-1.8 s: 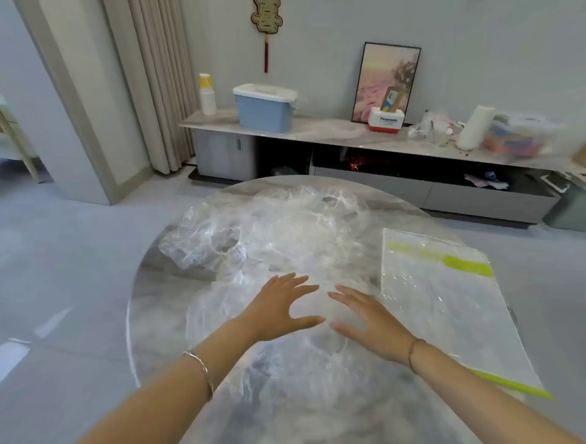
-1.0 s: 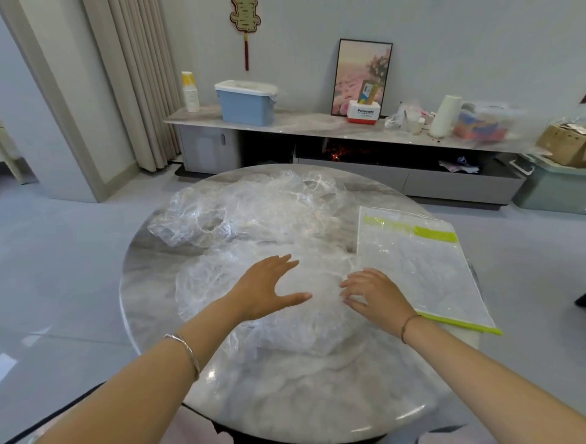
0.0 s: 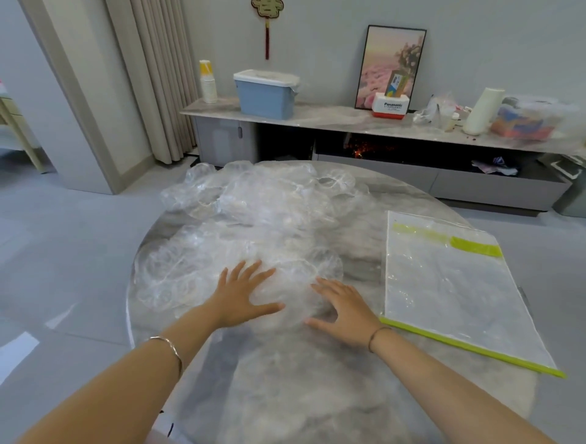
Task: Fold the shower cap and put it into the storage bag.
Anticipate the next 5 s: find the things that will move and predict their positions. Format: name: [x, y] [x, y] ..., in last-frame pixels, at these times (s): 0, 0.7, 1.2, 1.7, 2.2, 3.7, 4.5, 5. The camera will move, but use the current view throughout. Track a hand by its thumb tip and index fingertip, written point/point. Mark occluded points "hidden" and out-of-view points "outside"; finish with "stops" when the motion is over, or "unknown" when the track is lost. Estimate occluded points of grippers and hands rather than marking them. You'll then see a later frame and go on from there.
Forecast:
clear plastic shower cap: hidden [357, 321] [381, 329] [378, 304] [365, 351] [367, 353] [352, 349] [362, 335]
pile of clear shower caps: [247, 233] [245, 245] stops
left hand: [282, 306]/[274, 268] [327, 351]/[330, 296] [372, 350]/[359, 269] [337, 273]/[345, 265] [323, 347]/[324, 342] [364, 366]/[364, 320] [342, 327]/[345, 314] [350, 346]/[354, 311]
right hand: [302, 321]/[308, 280] [393, 360]/[391, 361] [417, 309]/[406, 307] [438, 305]/[423, 294] [385, 367]/[371, 329] [381, 373]/[373, 326] [360, 376]/[356, 369] [392, 343]/[384, 343]

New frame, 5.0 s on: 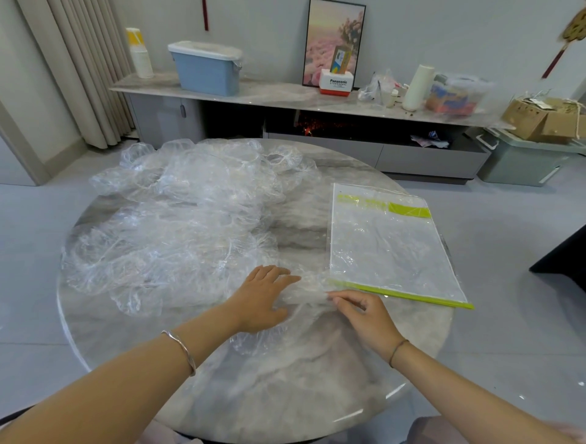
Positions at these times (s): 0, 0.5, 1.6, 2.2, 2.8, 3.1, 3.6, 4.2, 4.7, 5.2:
clear plastic shower cap: [307, 295] [314, 304] [319, 307] [314, 313] [316, 294] [314, 301] [317, 301] [317, 304] [311, 296] [317, 302]
left hand: [296, 307]/[300, 275] [310, 320]/[306, 300] [307, 307]/[318, 304] [310, 320]/[316, 303] [305, 287]/[305, 282] [298, 294]/[298, 275] [310, 321]/[321, 289] [311, 314]/[319, 288] [309, 295]/[308, 287] [305, 307]/[312, 295]
right hand: [333, 299]/[325, 298] [328, 311]/[326, 311] [332, 305]/[328, 298] [320, 319]/[318, 306] [330, 297]/[329, 297] [331, 300]/[340, 300] [329, 297]/[326, 279] [329, 325]/[321, 288] [319, 318]/[313, 298] [332, 310]/[324, 303]

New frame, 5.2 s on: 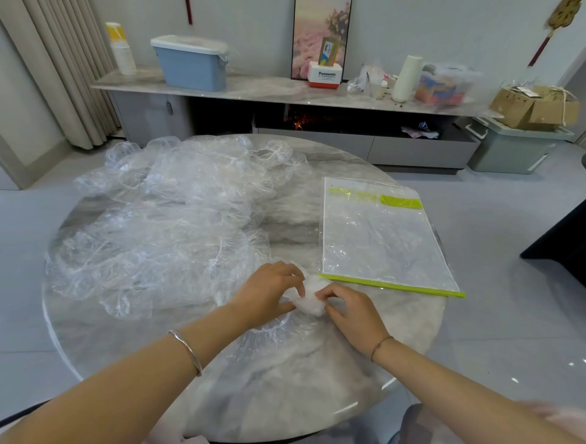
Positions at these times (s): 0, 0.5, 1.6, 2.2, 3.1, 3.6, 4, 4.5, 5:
clear plastic shower cap: [310, 298] [315, 298] [401, 256] [401, 252] [401, 257] [388, 247] [357, 234] [342, 216] [342, 216]
clear plastic shower cap: [270, 330] [270, 330] [270, 330] [270, 330] [270, 330] [270, 330] [270, 330] [270, 330] [278, 307]
clear storage bag with green zipper: [381, 234] [381, 234] [381, 232] [379, 230] [378, 230] [384, 221] [384, 227] [375, 224] [370, 234]
left hand: [298, 302]/[305, 290] [305, 298]/[301, 294] [347, 281]/[346, 264] [344, 274]/[344, 268] [339, 268]/[337, 270] [326, 260]/[333, 243] [334, 251]/[335, 234] [336, 246]/[332, 241] [303, 277]/[303, 263]
right hand: [325, 305]/[317, 298] [317, 296]/[327, 290] [393, 264]/[396, 254] [394, 257]/[396, 248] [394, 261]/[392, 254] [383, 249]/[379, 246] [358, 248]/[351, 237] [336, 247]/[336, 233] [318, 340]/[304, 324]

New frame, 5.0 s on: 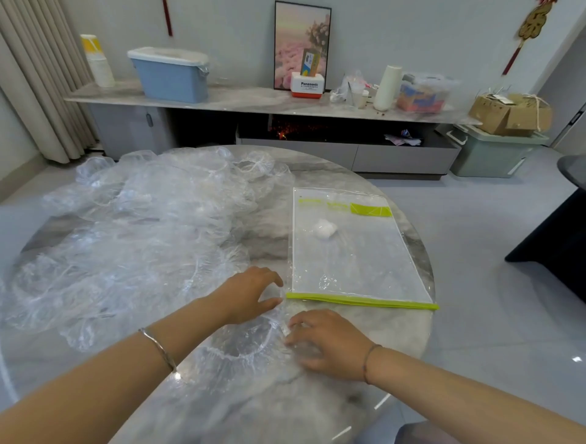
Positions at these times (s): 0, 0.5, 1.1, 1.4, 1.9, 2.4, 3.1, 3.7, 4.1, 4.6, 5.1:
clear plastic shower cap: [247, 341] [282, 339] [293, 326] [290, 322] [286, 335] [298, 340] [290, 342] [289, 328] [293, 337] [309, 327] [301, 332]
left hand: [284, 296]/[285, 281] [278, 374]/[291, 304] [270, 340]/[285, 299] [278, 337]/[279, 306] [263, 342]/[255, 312] [282, 344]/[287, 310] [281, 335]/[296, 307] [270, 349]/[282, 315] [276, 331]/[256, 348] [294, 338]/[298, 333] [298, 353]/[298, 330]
right hand: [301, 364]/[286, 347] [331, 337]/[304, 318] [321, 326]/[307, 308] [308, 317]/[307, 324] [312, 330]/[328, 316] [305, 340]/[301, 301] [292, 353]/[288, 331] [310, 331]/[310, 340] [311, 322]/[324, 346] [320, 336]/[321, 323] [305, 344]/[300, 333]

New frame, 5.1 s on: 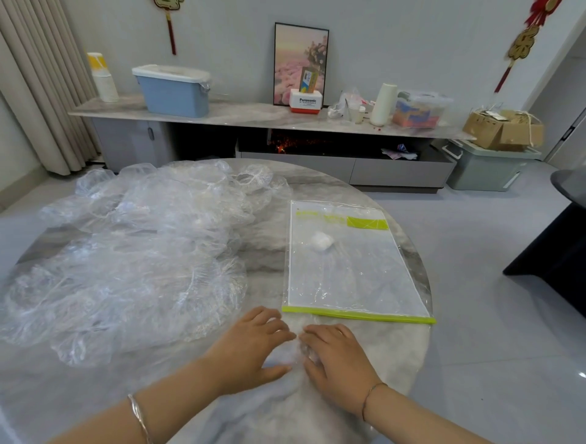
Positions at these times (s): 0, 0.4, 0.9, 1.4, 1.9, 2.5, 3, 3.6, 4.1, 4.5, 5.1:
clear plastic shower cap: [297, 346] [291, 345] [291, 334] [301, 335] [277, 353] [280, 348] [295, 321] [374, 296] [368, 288] [343, 275] [328, 237]
clear storage bag with green zipper: [349, 261] [349, 261] [349, 261] [349, 261] [349, 261] [349, 261] [349, 261] [347, 256] [345, 257] [357, 249] [344, 250]
left hand: [294, 368]/[294, 344] [274, 350]/[274, 345] [273, 327]/[264, 318] [288, 349]/[290, 336] [266, 351]/[285, 328] [279, 348]/[273, 322] [296, 313]/[287, 319] [322, 311]/[317, 293] [307, 290]/[304, 288] [313, 253]/[303, 255] [306, 250]/[297, 253]
right hand: [301, 359]/[296, 348] [313, 348]/[303, 343] [310, 329]/[322, 329] [309, 328]/[308, 314] [288, 348]/[287, 340] [287, 347]/[291, 339] [298, 325]/[300, 314] [367, 292]/[374, 289] [365, 284]/[371, 281] [349, 282]/[346, 270] [311, 279]/[320, 263]

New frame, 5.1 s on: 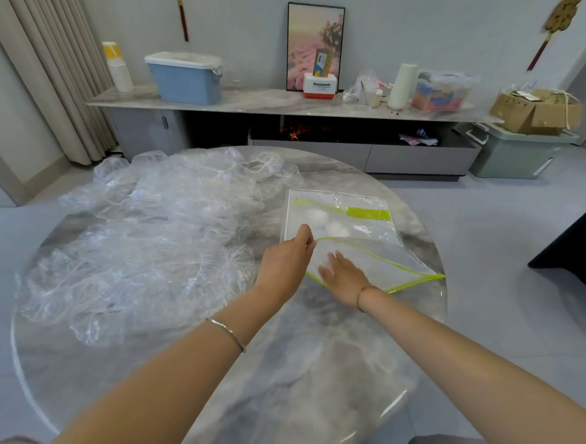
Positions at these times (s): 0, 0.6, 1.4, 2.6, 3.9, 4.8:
clear plastic shower cap: hidden [216, 280] [255, 302] [278, 322] [282, 322] [288, 319]
left hand: [313, 238]/[304, 241] [231, 281]/[208, 265] [253, 383]/[262, 311] [265, 348]/[276, 306] [260, 311]/[259, 300] [269, 321]/[268, 320]
right hand: [319, 267]/[329, 252] [293, 309]/[290, 290] [299, 321]/[297, 326] [295, 343]/[287, 302] [305, 323]/[312, 317] [305, 327]/[312, 336]

